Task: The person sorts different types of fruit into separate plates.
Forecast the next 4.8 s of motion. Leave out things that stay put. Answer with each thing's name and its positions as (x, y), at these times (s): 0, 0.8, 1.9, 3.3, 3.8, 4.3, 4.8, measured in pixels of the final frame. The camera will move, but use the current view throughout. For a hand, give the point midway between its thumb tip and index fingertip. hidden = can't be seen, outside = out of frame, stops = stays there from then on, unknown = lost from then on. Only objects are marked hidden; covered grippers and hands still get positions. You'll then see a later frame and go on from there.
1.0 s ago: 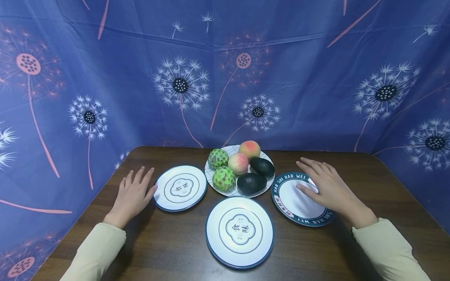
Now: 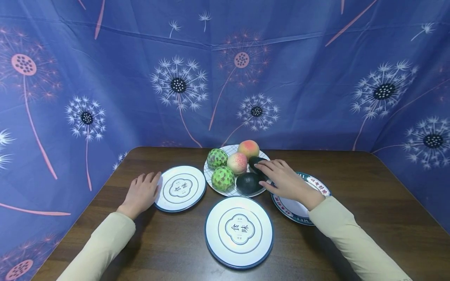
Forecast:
dark green avocado: (250, 183) (250, 183) (249, 184) (236, 173) (219, 174) (201, 181) (190, 185)
right hand: (263, 175) (250, 183) (250, 186) (237, 173) (219, 175) (202, 181) (190, 187)

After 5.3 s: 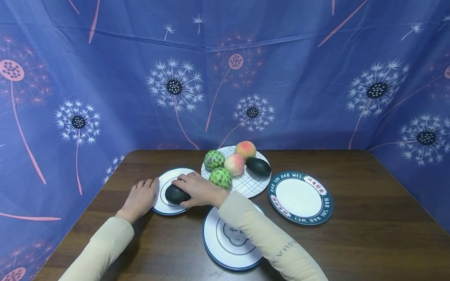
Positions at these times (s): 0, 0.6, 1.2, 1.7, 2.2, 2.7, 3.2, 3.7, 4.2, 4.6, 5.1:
right hand: (178, 195) (176, 197) (175, 195) (178, 193) (184, 183) (201, 171) (230, 162) (251, 162) (259, 165) stops

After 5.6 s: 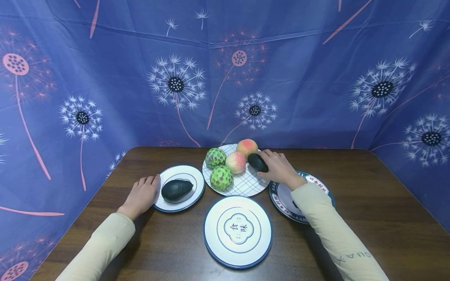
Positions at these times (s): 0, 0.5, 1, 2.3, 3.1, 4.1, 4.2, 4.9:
dark green avocado: (259, 163) (257, 158) (246, 154) (197, 164) (187, 172) (183, 175) stops
right hand: (262, 163) (260, 159) (248, 156) (197, 165) (189, 172) (186, 176) (185, 176) unknown

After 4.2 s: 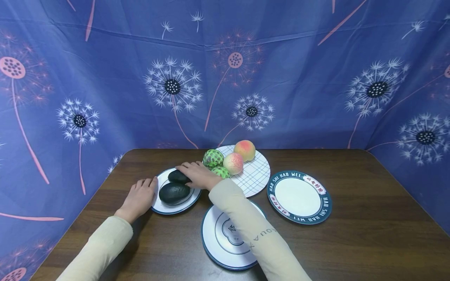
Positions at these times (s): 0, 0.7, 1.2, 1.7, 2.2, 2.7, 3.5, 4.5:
left hand: (158, 187) (158, 186) (157, 186) (157, 186) (160, 178) (167, 173) (193, 180) (217, 207)

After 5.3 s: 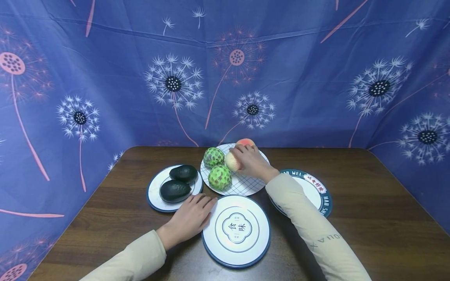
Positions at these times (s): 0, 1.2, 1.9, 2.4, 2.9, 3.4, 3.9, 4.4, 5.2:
pale pink peach: (235, 161) (241, 168) (238, 186) (234, 199) (229, 207) (227, 211) (225, 213) stops
right hand: (237, 162) (245, 169) (241, 188) (237, 201) (232, 210) (230, 213) (229, 216) (228, 218) (238, 207)

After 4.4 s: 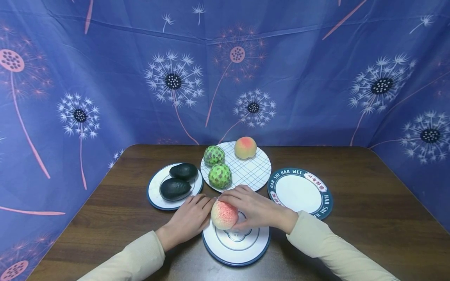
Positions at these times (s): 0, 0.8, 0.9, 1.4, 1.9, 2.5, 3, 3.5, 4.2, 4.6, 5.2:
right hand: (228, 217) (238, 206) (239, 203) (246, 182) (251, 165) (250, 152) (249, 148) stops

